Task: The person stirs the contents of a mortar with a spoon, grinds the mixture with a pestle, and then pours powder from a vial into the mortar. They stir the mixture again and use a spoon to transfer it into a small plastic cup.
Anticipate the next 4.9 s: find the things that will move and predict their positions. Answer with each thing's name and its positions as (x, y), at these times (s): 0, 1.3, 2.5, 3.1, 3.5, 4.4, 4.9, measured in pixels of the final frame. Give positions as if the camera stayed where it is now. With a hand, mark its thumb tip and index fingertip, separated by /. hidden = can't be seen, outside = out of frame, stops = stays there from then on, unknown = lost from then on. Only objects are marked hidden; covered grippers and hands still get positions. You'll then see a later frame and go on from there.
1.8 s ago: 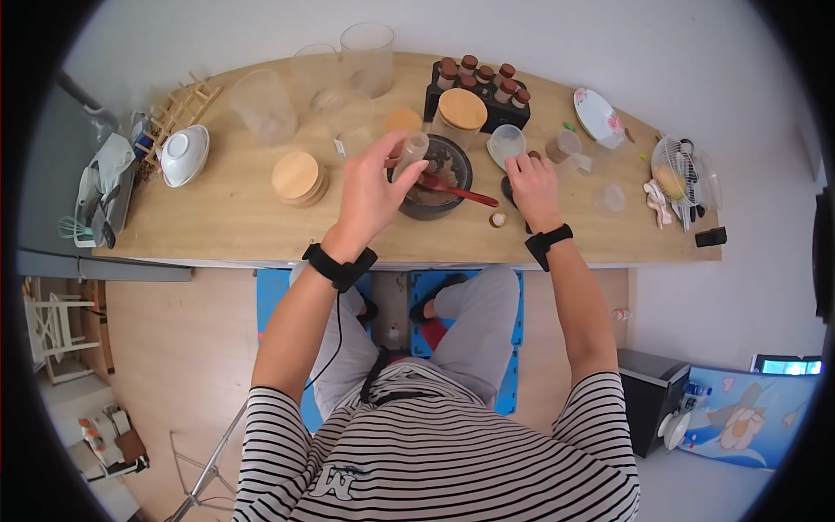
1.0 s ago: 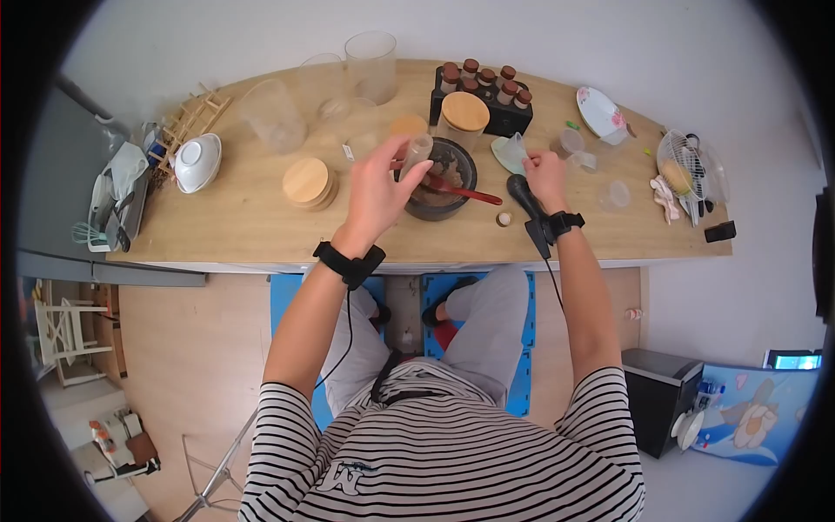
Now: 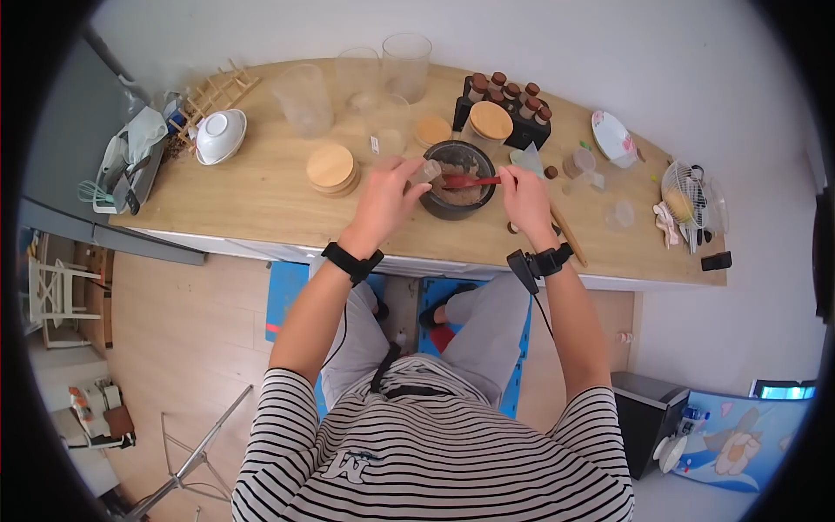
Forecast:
small glass spice vial: (425, 174) (444, 171) (442, 175) (455, 177) (457, 175) (447, 163) (422, 152)
red spoon: (471, 181) (496, 180) (499, 191) (507, 194) (500, 191) (492, 196) (476, 190)
left hand: (426, 188)/(422, 164) (439, 186)/(436, 170) (434, 189)/(435, 171) (442, 189)/(445, 171) (446, 188)/(446, 173) (444, 180)/(439, 162) (433, 165)/(421, 144)
right hand: (500, 170)/(503, 178) (517, 163)/(523, 166) (530, 193)/(526, 196) (528, 194)/(529, 192) (507, 200)/(514, 192) (511, 180)/(517, 183) (499, 175)/(504, 181)

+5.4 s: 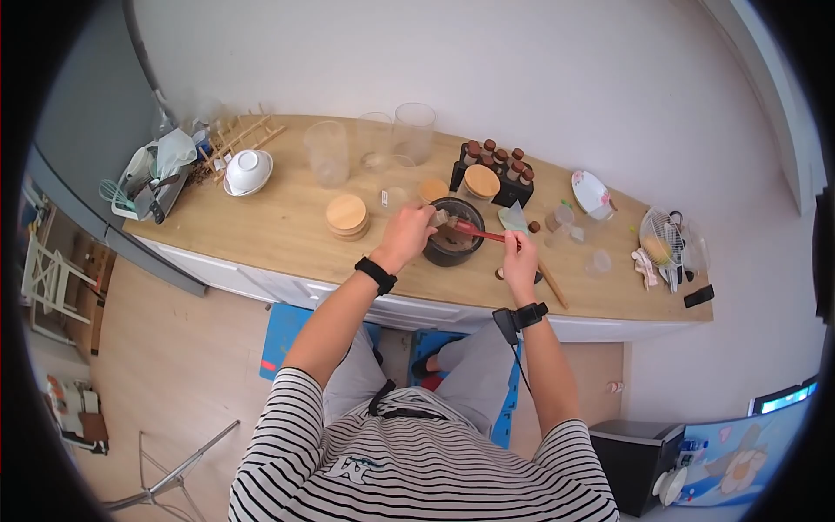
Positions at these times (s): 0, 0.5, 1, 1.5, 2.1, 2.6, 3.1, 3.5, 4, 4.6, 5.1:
red spoon: (481, 234) (495, 230) (488, 229) (487, 229) (491, 227) (485, 231) (482, 229) (469, 217) (468, 234) (470, 237) (479, 233)
left hand: (433, 230)/(432, 216) (442, 234)/(441, 222) (444, 235)/(444, 219) (443, 230)/(443, 220) (441, 234)/(445, 218) (448, 222)/(441, 210) (449, 219)/(440, 211) (438, 212)/(424, 209) (436, 228)/(427, 222) stops
right hand: (508, 232)/(506, 238) (520, 229)/(519, 233) (498, 237)/(502, 236) (501, 235)/(503, 233) (509, 230)/(511, 232) (504, 231)/(506, 232) (500, 230)/(502, 228) (483, 227)/(487, 225) (478, 241)/(483, 237) (488, 226)/(493, 235) (502, 231)/(501, 239)

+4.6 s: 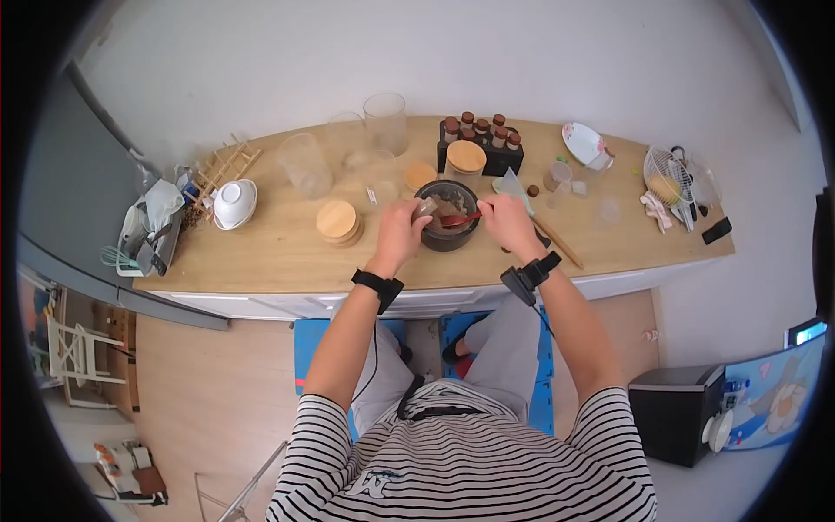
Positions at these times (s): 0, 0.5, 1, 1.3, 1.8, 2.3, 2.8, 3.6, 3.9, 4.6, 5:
small glass spice vial: (424, 210) (427, 211) (435, 209) (439, 208) (441, 205) (443, 205) (442, 205) (425, 194) (424, 203) stops
red spoon: (463, 218) (472, 211) (484, 211) (486, 209) (483, 208) (474, 209) (474, 209) (457, 195) (460, 203) (463, 217) (472, 212)
right hand: (479, 202)/(488, 210) (496, 204)/(497, 212) (512, 206)/(511, 211) (511, 208)/(511, 210) (500, 212)/(503, 210) (483, 220)/(489, 215) (483, 221)/(488, 216) (471, 205)/(473, 198) (476, 207)/(477, 201) (482, 203)/(486, 211) (497, 204)/(496, 216)

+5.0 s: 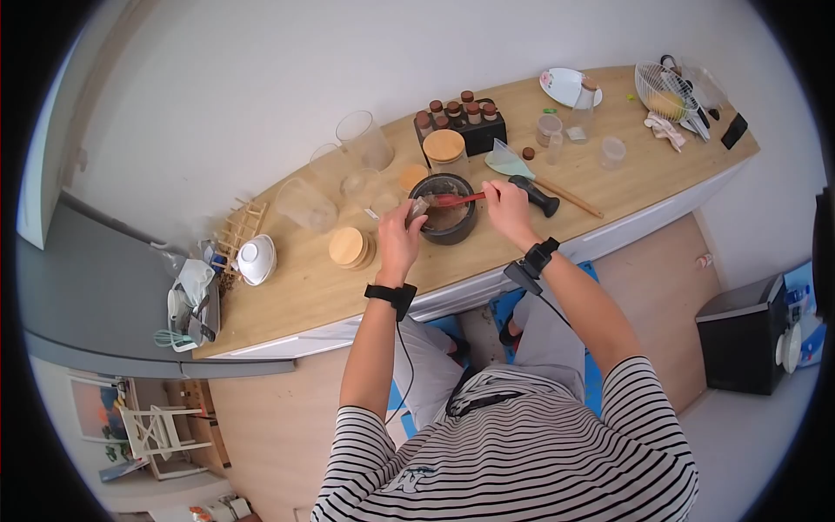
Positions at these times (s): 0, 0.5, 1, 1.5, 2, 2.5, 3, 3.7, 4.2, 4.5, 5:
small glass spice vial: (417, 209) (420, 209) (422, 207) (429, 200) (433, 198) (434, 198) (422, 191) (401, 190) (400, 195) (397, 194) (424, 193)
red spoon: (463, 198) (471, 193) (464, 193) (461, 190) (465, 189) (457, 191) (466, 181) (443, 200) (456, 204) (461, 203) (472, 171)
left hand: (423, 218)/(414, 202) (424, 218)/(416, 203) (425, 218)/(417, 202) (432, 213)/(424, 200) (436, 210)/(428, 198) (437, 211)/(429, 196) (434, 198)/(419, 184) (414, 190)/(404, 179) (414, 196)/(403, 186) (411, 195)/(400, 185) (436, 199)/(421, 184)
right hand: (484, 183)/(489, 194) (492, 179)/(496, 185) (481, 184)/(485, 188) (478, 194)/(483, 192) (478, 196)/(486, 195) (466, 202)/(475, 198) (484, 187)/(487, 180) (457, 209)/(457, 204) (463, 190)/(472, 191) (477, 182)/(482, 190) (504, 157)/(502, 163)

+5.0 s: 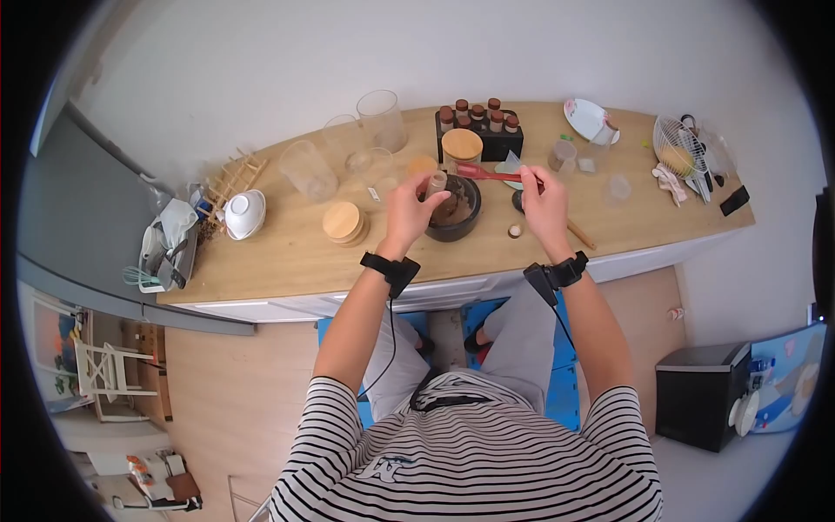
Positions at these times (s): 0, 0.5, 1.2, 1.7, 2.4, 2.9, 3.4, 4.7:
small glass spice vial: (436, 185) (447, 174) (439, 175) (423, 174) (423, 172) (435, 179) (441, 182) hidden
red spoon: (492, 175) (484, 169) (492, 172) (480, 200) (436, 211) stops
clear plastic funnel: (511, 162) (511, 162) (511, 162) (511, 162) (509, 144) (445, 158) (445, 151) (427, 168)
left hand: (446, 194)/(435, 175) (454, 189)/(443, 171) (448, 186)/(435, 178) (434, 180)/(424, 168) (435, 178)/(425, 166) (448, 189)/(436, 169) (451, 192)/(440, 172) (443, 184)/(434, 165)
right hand: (522, 170)/(518, 175) (516, 165)/(518, 162) (508, 178)/(509, 172) (482, 197)/(489, 202) (518, 156)/(521, 153) (474, 170)/(471, 166) (477, 167)/(468, 160) (453, 187)/(440, 163)

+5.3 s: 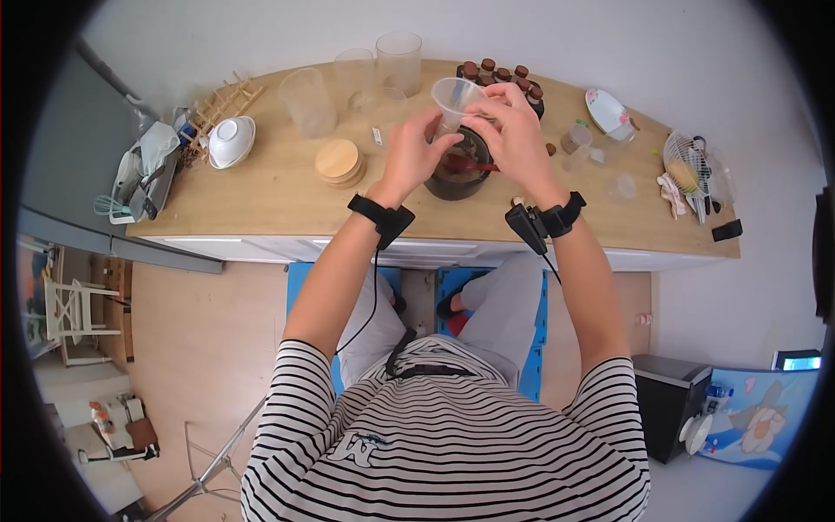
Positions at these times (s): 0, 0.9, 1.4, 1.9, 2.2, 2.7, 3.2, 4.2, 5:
small glass spice vial: (446, 130) (395, 164) hidden hidden hidden hidden hidden hidden hidden
red spoon: (476, 166) (476, 166) (476, 166) (476, 166) (476, 166) (465, 164) (457, 151) (463, 135) (458, 165)
clear plastic funnel: (457, 100) (397, 141) (407, 147) stops
left hand: (459, 138)/(450, 114) (408, 169)/(402, 150) (424, 169)/(403, 130) (426, 166)/(399, 126) (429, 168)/(401, 120) (427, 164)/(405, 124) stops
right hand: (468, 120)/(468, 112) (413, 158)/(412, 151) (420, 167)/(419, 158) (435, 165)/(430, 155) (433, 168)/(428, 159) (498, 166)/(511, 163) (485, 162)/(481, 153) (503, 134)/(494, 137) (488, 138)/(500, 146)

